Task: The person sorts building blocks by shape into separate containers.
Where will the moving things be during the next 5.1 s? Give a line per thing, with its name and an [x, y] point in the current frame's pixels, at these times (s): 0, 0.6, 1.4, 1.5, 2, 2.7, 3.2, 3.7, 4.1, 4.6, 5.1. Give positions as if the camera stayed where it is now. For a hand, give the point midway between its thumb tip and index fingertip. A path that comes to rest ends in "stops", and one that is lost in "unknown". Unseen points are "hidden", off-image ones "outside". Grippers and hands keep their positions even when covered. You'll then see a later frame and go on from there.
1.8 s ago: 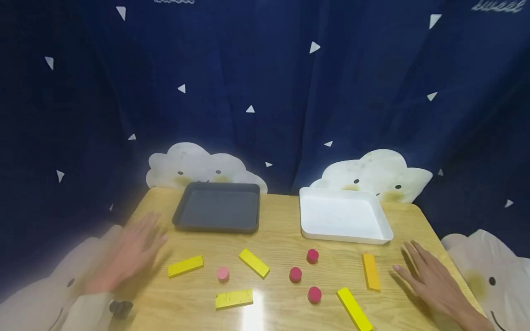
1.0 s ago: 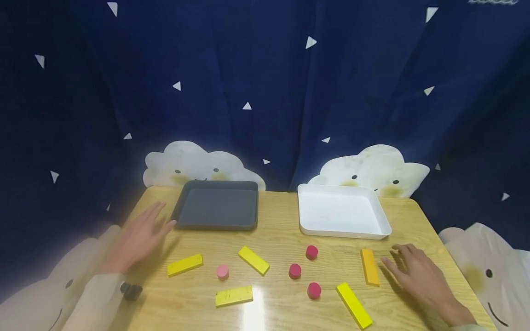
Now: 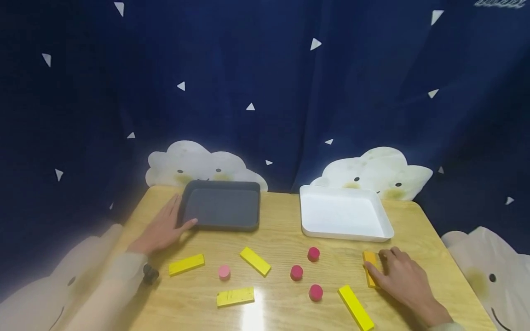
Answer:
orange rectangular block: [372, 269] [372, 266] [373, 265] [373, 265] [374, 264] [371, 248] [349, 227] [318, 209] [294, 200] [264, 194] [232, 189]
right hand: [375, 261] [371, 262] [374, 265] [373, 265] [375, 263] [370, 246] [348, 227] [318, 208] [294, 200] [264, 193] [233, 188]

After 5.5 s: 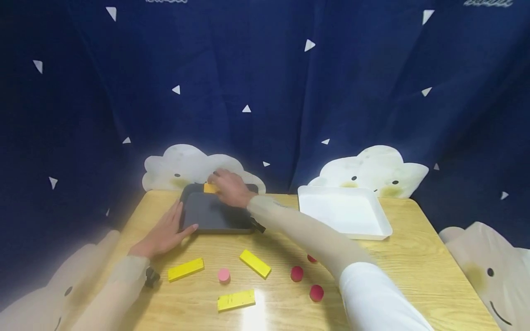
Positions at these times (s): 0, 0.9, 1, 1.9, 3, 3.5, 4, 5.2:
right hand: [216, 188] [214, 192] [214, 192] [215, 194] [217, 197] [215, 201] [223, 210] [289, 229]

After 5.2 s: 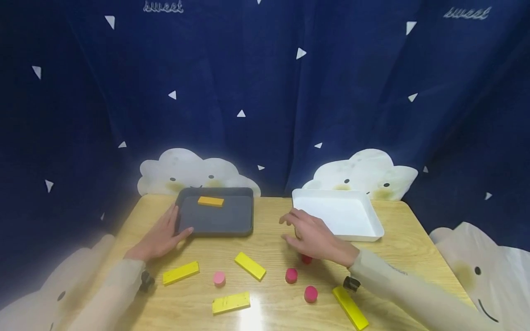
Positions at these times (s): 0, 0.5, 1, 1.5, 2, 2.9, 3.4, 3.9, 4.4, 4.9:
yellow rectangular block: [350, 308] [350, 308] [350, 308] [350, 308] [349, 305] [351, 295] [355, 295] [358, 292] [354, 285] [347, 273]
right hand: [284, 230] [320, 250] [339, 272] [341, 295] [343, 301] [347, 296] [352, 297] [356, 295] [352, 286] [348, 273]

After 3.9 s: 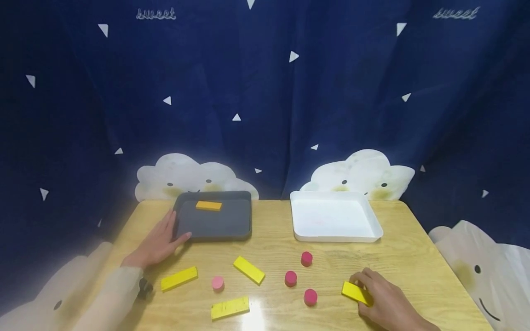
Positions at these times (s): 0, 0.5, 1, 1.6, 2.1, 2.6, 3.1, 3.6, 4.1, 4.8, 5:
yellow rectangular block: [358, 293] [354, 286] [346, 275] [337, 256] [320, 238] [300, 224] [274, 212] [251, 206] [234, 204] stops
right hand: [357, 297] [352, 288] [347, 275] [337, 255] [321, 237] [299, 224] [274, 212] [252, 206] [237, 203] [234, 204] [234, 206]

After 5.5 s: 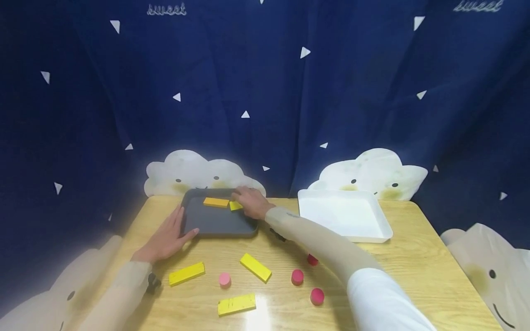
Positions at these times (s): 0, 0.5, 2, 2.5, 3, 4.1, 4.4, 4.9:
right hand: [241, 203] [242, 203] [244, 201] [248, 204] [257, 212] [261, 232] [257, 243] [253, 256]

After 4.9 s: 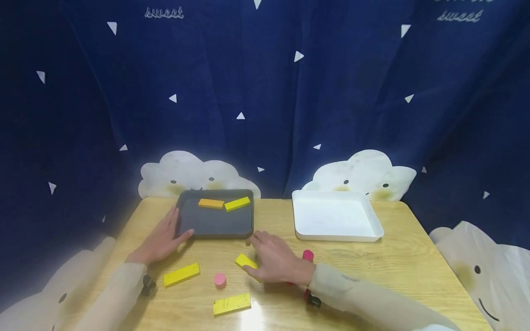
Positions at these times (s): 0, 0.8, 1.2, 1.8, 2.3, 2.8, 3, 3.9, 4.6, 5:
yellow rectangular block: [250, 267] [249, 267] [250, 267] [250, 268] [252, 269] [254, 271] [255, 272] [259, 267] [250, 255] [240, 236]
right hand: [248, 256] [249, 263] [252, 265] [254, 267] [257, 270] [256, 271] [257, 272] [262, 267] [252, 253] [242, 236]

